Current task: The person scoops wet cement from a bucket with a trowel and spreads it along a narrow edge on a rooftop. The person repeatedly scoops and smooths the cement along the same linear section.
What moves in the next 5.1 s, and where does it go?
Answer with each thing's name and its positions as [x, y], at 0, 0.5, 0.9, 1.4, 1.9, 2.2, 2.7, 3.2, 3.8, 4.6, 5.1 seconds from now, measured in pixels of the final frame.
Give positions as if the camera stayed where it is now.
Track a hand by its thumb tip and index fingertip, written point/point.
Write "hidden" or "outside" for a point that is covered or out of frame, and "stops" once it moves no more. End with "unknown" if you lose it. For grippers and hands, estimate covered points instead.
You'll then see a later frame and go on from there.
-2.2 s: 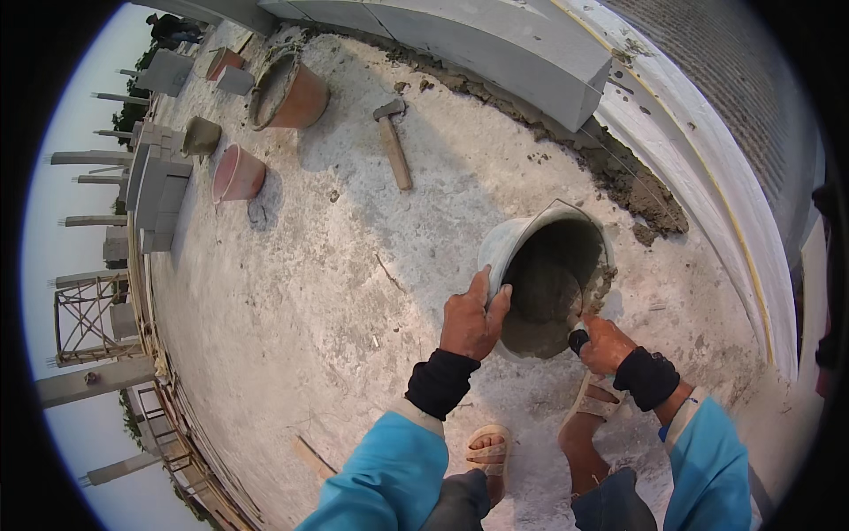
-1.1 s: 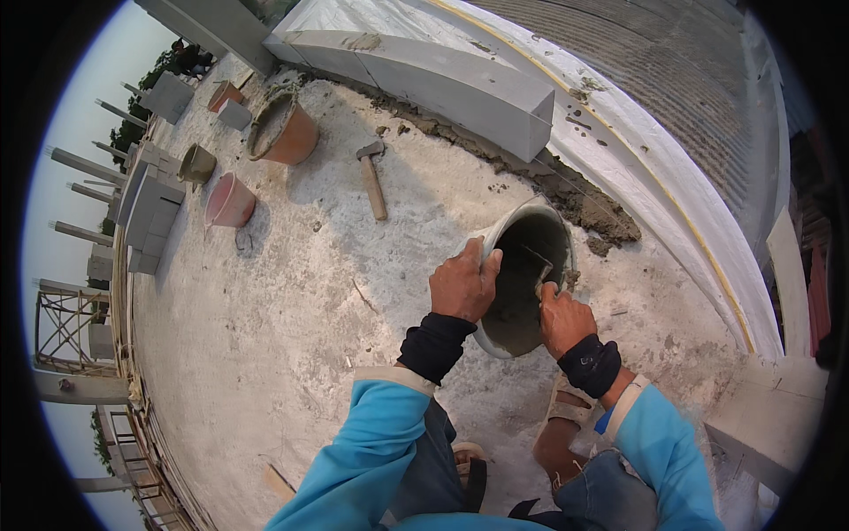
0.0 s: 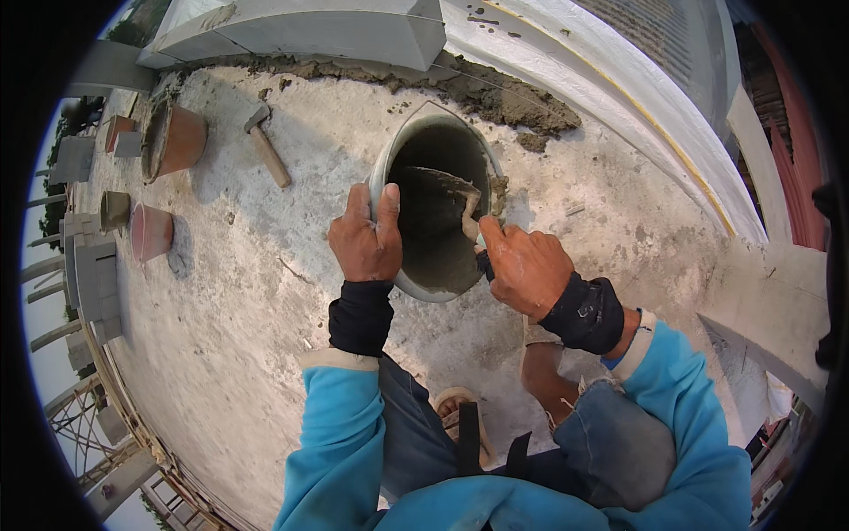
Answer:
trowel with light blue handle: [468, 195] [482, 223] [465, 259] [602, 220] [625, 144] [607, 142] [594, 129] [515, 158] [507, 128] [581, 222] [483, 193]
left hand: [391, 186]/[378, 201] [422, 195]/[401, 176] [399, 179]/[390, 183] [353, 171]/[348, 199] [360, 166]/[351, 199] [364, 165]/[356, 194] [375, 160]/[357, 196] [366, 163]/[349, 199] [364, 162]/[350, 197] [394, 170]/[378, 197] [406, 181]/[393, 174]
right hand: [498, 267]/[492, 234] [501, 258]/[505, 238] [498, 299]/[479, 285] [626, 248]/[611, 252] [632, 187]/[636, 167] [606, 182]/[611, 171] [591, 163]/[595, 161] [522, 188]/[523, 180] [519, 133]/[500, 146] [591, 257]/[588, 250] [503, 252]/[510, 235]

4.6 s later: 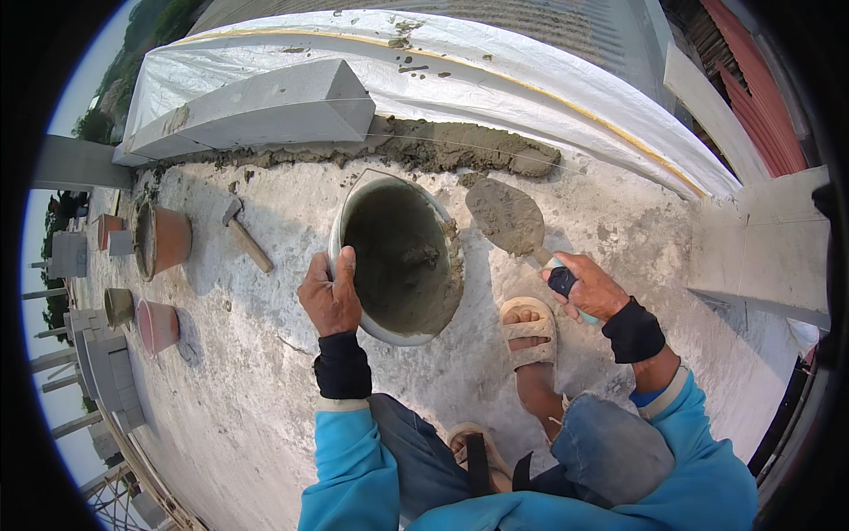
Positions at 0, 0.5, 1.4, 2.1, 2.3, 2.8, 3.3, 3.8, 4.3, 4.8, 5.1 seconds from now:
pale grey cement bucket: [395, 258] [395, 264] [404, 255] [408, 253] [405, 253] [427, 262] [421, 259] [439, 257] [439, 272] [423, 264] [430, 270]
trowel with light blue handle: [531, 244] [432, 245] [462, 275] [599, 183] [584, 200] [405, 279] [434, 269] [464, 260] [481, 279] [462, 267] [468, 297]
left hand: [345, 247]/[339, 272] [357, 254]/[347, 249] [335, 251]/[327, 287] [336, 244]/[326, 279] [338, 246]/[328, 279] [380, 253]/[359, 271] [378, 248]/[357, 275] [413, 251]/[401, 231] [423, 282]/[411, 268] [377, 270]/[371, 276] [404, 281]/[388, 256]
right hand: [547, 275]/[545, 268] [463, 293]/[466, 276] [529, 291]/[497, 309] [606, 230]/[609, 212] [582, 259]/[587, 234] [453, 299]/[442, 266] [464, 290]/[472, 277] [493, 313]/[493, 291] [487, 293]/[488, 301] [489, 322]/[486, 306] [478, 306]/[481, 320]

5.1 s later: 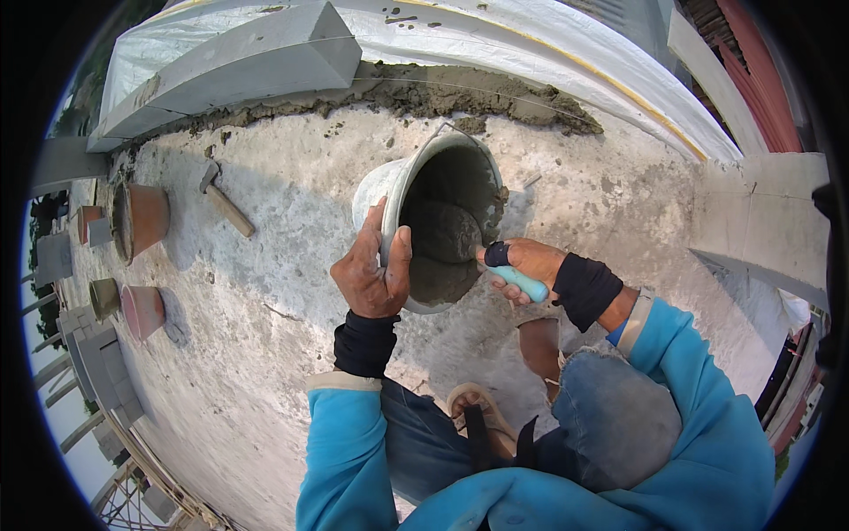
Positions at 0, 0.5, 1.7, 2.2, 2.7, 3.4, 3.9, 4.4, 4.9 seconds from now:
pale grey cement bucket: [430, 218] [426, 211] [438, 219] [430, 195] [430, 200] [423, 199] [420, 199] stops
trowel with light blue handle: [471, 248] [463, 231] [476, 229] [460, 251] [603, 137] [606, 127] [608, 118] [571, 108] [563, 103]
left hand: [402, 232]/[382, 204] [404, 223]/[381, 197] [430, 229]/[414, 212] [366, 188]/[366, 216] [358, 198]/[352, 234] [348, 195]/[338, 233] [347, 193]/[342, 229] [349, 184]/[346, 220] [340, 186]/[337, 225]
right hand: [483, 258]/[485, 273] [503, 279]/[502, 260] [503, 252]/[499, 246] [499, 254]/[493, 282] [634, 160]/[610, 161] [613, 183]/[617, 165] [608, 155]/[613, 147] [582, 142]/[587, 141] [560, 147]/[568, 142]

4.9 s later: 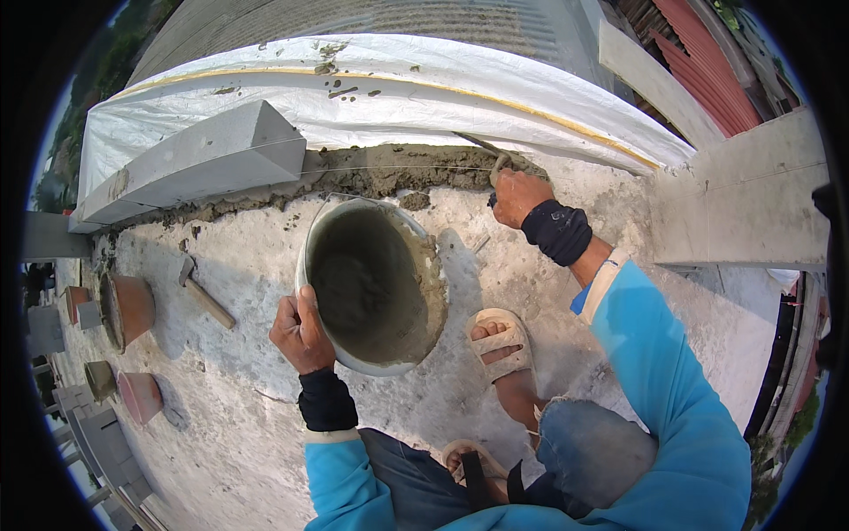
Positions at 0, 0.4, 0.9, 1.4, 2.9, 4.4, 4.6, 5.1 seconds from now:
pale grey cement bucket: [370, 284] [354, 291] [350, 293] [320, 306] [317, 308] stops
trowel with light blue handle: [500, 158] [377, 143] [481, 212] [517, 209] [438, 185] [395, 189] [465, 186] [487, 196]
left hand: [299, 287]/[303, 322] [273, 301]/[289, 330] [267, 304]/[280, 331] [244, 327]/[259, 328] [247, 334]/[260, 333] [243, 335]/[258, 337] [245, 338]/[260, 340] [242, 333]/[257, 329]
right hand: [504, 203]/[511, 196] [403, 174]/[411, 174] [505, 268]/[504, 236] [539, 245]/[539, 226] [453, 184]/[453, 199] [412, 182]/[409, 193] [479, 197]/[479, 208] [490, 205]/[484, 221]

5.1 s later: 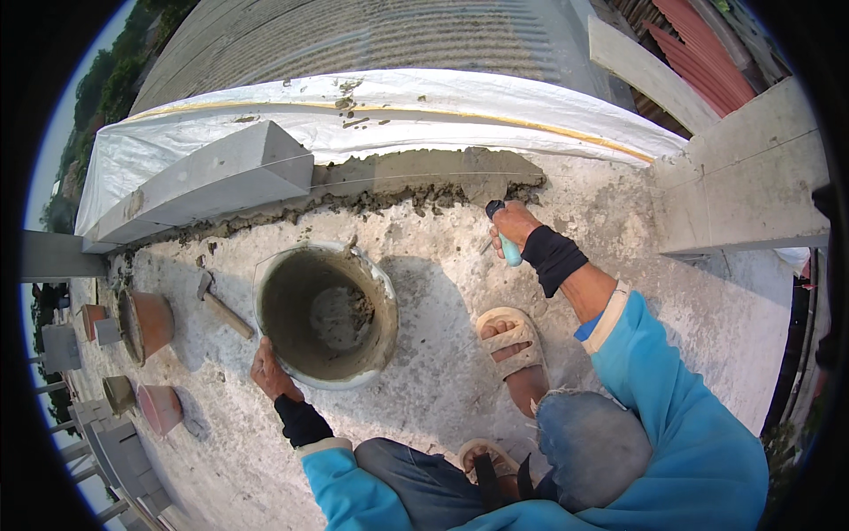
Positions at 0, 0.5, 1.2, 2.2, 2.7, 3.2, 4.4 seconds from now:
pale grey cement bucket: [326, 315] [327, 319] [326, 315] [323, 320] [329, 316] [329, 321] [364, 304]
trowel with light blue handle: [490, 199] [370, 166] [537, 164] [465, 190] [540, 237] [358, 201] [390, 260]
left hand: [260, 339]/[274, 336] [263, 345]/[279, 347] [260, 338]/[274, 335] [263, 345]/[278, 348] [261, 338]/[279, 346] [267, 349]/[282, 352] [329, 320]/[326, 331]
right hand: [494, 207]/[489, 224] [378, 212]/[388, 198] [554, 197]/[556, 185] [492, 214]/[494, 204] [548, 269]/[548, 253] [369, 202]/[370, 214] [435, 307]/[420, 281]

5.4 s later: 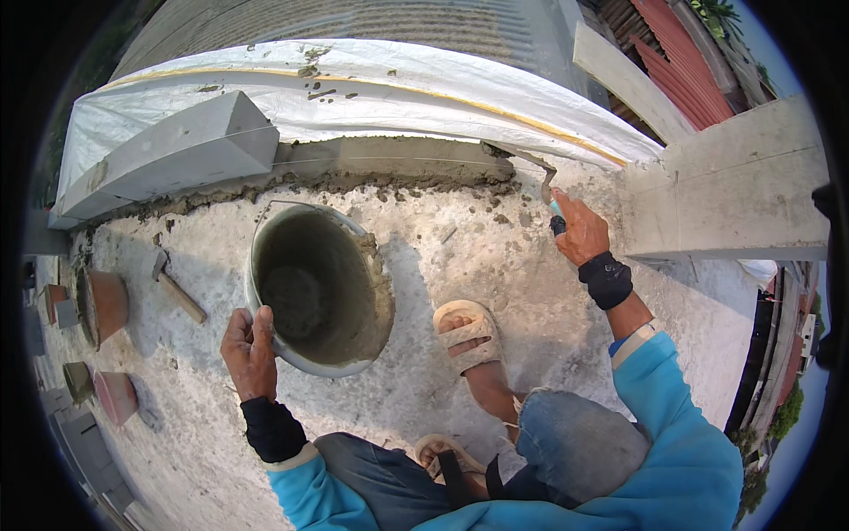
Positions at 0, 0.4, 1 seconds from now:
pale grey cement bucket: [320, 289] [309, 293] [303, 297]
trowel with light blue handle: [547, 170] [478, 255] [379, 176]
left hand: [260, 307]/[256, 336] [250, 316]/[248, 345] [241, 326]/[245, 348]
right hand: [560, 227]/[557, 187] [503, 278]/[496, 269] [379, 196]/[382, 201]

